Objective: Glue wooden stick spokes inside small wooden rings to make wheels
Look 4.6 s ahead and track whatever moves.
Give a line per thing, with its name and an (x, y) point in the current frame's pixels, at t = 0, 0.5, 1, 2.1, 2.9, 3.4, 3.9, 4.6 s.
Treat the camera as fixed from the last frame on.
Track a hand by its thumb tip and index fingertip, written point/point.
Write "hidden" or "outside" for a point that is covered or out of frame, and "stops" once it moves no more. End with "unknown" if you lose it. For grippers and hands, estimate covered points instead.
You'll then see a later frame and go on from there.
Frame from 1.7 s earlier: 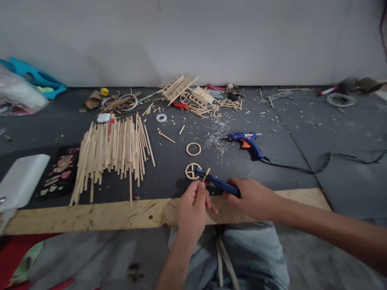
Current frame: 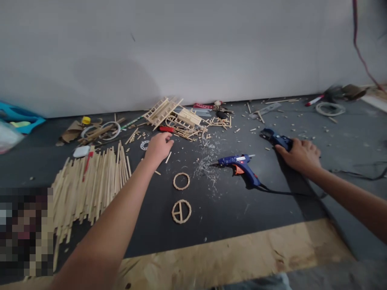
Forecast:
blue pipe cutter: (281, 142) (280, 139) (284, 145) (289, 162) stops
wooden ring with spokes: (181, 212) (181, 212) (181, 212) (183, 211) (199, 216) stops
wooden stick: (157, 166) (151, 156) stops
short wooden spoke piece: hidden hidden hidden (211, 225) (211, 221) (202, 223) stops
left hand: (173, 141)/(172, 137) (178, 134)/(178, 131) (173, 142)/(174, 140) (185, 221)/(181, 207) (205, 231)/(193, 208) (201, 231)/(190, 209) (208, 236)/(194, 205) (202, 234)/(197, 208)
right hand: (279, 144)/(293, 141) (278, 144)/(293, 139) (280, 150)/(293, 140) (214, 231)/(209, 231) (214, 218)/(213, 218) (207, 223)/(203, 219) (208, 220)/(208, 217) (206, 221)/(202, 214)

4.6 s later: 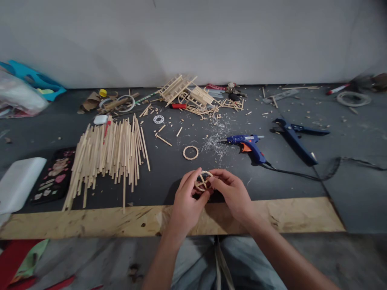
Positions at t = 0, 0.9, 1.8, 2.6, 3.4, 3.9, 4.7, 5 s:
wooden ring with spokes: (204, 181) (205, 181) (201, 183) (197, 184) (196, 187) (201, 178) stops
right hand: (211, 178)/(208, 174) (211, 181)/(212, 180) (209, 186)/(209, 183) (206, 186)/(204, 184) (204, 184)/(201, 184) (209, 179)/(208, 177) (207, 182)/(204, 183) (205, 183)/(203, 183)

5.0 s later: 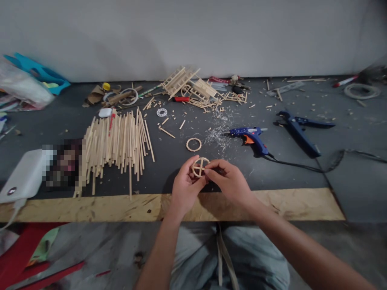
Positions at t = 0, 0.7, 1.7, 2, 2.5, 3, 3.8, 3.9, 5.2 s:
left hand: (207, 175)/(199, 157) (203, 172)/(198, 158) (201, 170)/(198, 158) (202, 169)/(198, 158) (203, 169)/(198, 159) stops
right hand: (207, 171)/(206, 171) (206, 171)/(214, 169) (206, 172)/(206, 177) (206, 172)/(207, 177) (206, 172)/(207, 177) (209, 173)/(210, 177) (210, 173)/(209, 175) (210, 173)/(209, 175) (302, 122)/(312, 115)

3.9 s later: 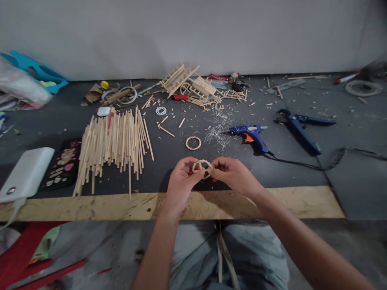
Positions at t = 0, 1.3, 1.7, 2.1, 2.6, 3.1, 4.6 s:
blue pipe cutter: (298, 127) (298, 127) (299, 124) (300, 106) (223, 152) (224, 165) (231, 178)
wooden ring with spokes: (202, 169) (199, 168) (199, 167) (197, 166) (209, 173) (202, 174) (199, 180)
left hand: (204, 171)/(197, 162) (203, 170)/(198, 161) (202, 169)/(198, 161) (201, 167)/(194, 160) (216, 175)/(207, 169) (204, 175)/(197, 170) (210, 179)/(198, 175)
right hand: (209, 171)/(208, 173) (302, 120)/(312, 112) (295, 136)/(305, 118) (298, 119)/(305, 120) (219, 177)/(216, 170) (229, 180)/(224, 160) (246, 188)/(238, 171)

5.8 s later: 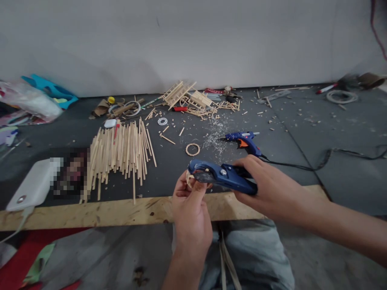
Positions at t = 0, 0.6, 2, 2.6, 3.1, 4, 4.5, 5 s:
blue pipe cutter: (223, 176) (223, 176) (234, 152) (231, 168) (231, 168) (236, 166) (233, 170) (231, 166)
wooden ring with spokes: (195, 179) (195, 180) (202, 166) (203, 170) (203, 170) (206, 168) (207, 172) (208, 171)
left hand: (205, 178)/(196, 176) (205, 179)/(196, 179) (206, 164)/(199, 160) (213, 168)/(204, 166) (215, 168)/(205, 168) (214, 169)/(207, 166) (215, 171)/(208, 171) (216, 169)/(209, 168)
right hand: (241, 188)/(233, 170) (240, 187)/(233, 172) (242, 166)/(242, 159) (247, 178)/(237, 158) (248, 176)/(241, 163) (250, 175)/(241, 156) (251, 178)/(241, 160) (250, 174)/(243, 164)

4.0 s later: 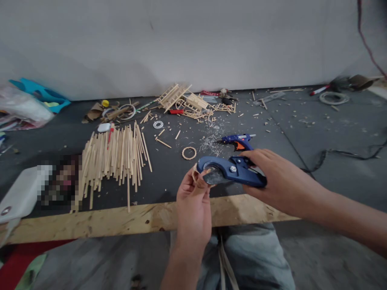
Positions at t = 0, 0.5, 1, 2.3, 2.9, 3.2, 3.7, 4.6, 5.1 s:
blue pipe cutter: (233, 171) (230, 175) (228, 172) (226, 168) (226, 170) (222, 174) (221, 180) (220, 173) (257, 134)
left hand: (210, 176)/(203, 173) (211, 178)/(203, 179) (212, 177)/(205, 175) (202, 174)/(192, 168) (201, 175)/(196, 170) (207, 182)/(209, 178) (202, 183)/(209, 187) (202, 178)/(208, 182) (197, 175)/(200, 174)
right hand: (247, 180)/(238, 161) (248, 183)/(237, 165) (247, 180)/(240, 169) (239, 179)/(236, 174) (235, 179)/(235, 175) (236, 184)/(233, 175) (239, 189)/(231, 173) (238, 183)/(237, 178) (261, 142)/(263, 145)

